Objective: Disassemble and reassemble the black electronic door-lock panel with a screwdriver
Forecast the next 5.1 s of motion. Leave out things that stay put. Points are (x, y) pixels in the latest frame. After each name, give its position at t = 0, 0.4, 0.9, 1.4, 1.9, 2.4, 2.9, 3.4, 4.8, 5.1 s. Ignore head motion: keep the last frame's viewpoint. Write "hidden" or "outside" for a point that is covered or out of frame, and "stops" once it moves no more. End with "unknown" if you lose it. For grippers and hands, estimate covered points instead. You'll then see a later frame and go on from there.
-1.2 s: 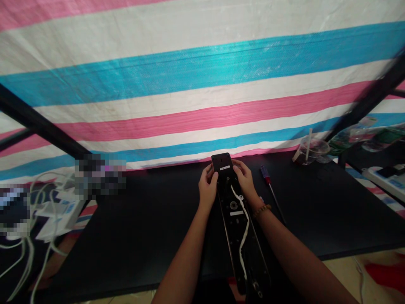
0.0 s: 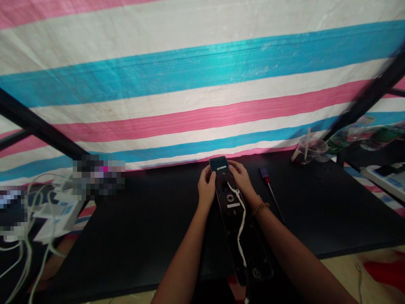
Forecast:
black door-lock panel with white cable: (235, 215) (234, 213) (233, 211) (235, 216) (236, 219) (237, 224) (237, 223) (234, 214) (233, 214) (234, 217)

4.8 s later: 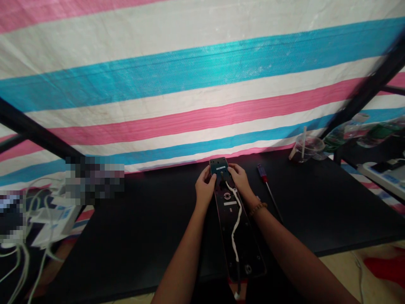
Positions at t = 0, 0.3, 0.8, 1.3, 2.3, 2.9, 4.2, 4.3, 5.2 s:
black door-lock panel with white cable: (232, 214) (232, 217) (233, 220) (232, 215) (231, 210) (231, 210) (234, 221) (234, 221) (231, 211)

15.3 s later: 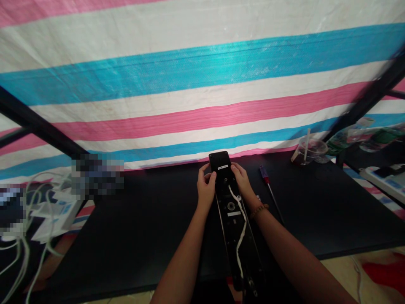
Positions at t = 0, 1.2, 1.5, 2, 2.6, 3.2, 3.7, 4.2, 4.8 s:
black door-lock panel with white cable: (235, 221) (233, 215) (233, 217) (234, 220) (234, 221) (235, 222) (234, 220) (233, 213) (231, 210)

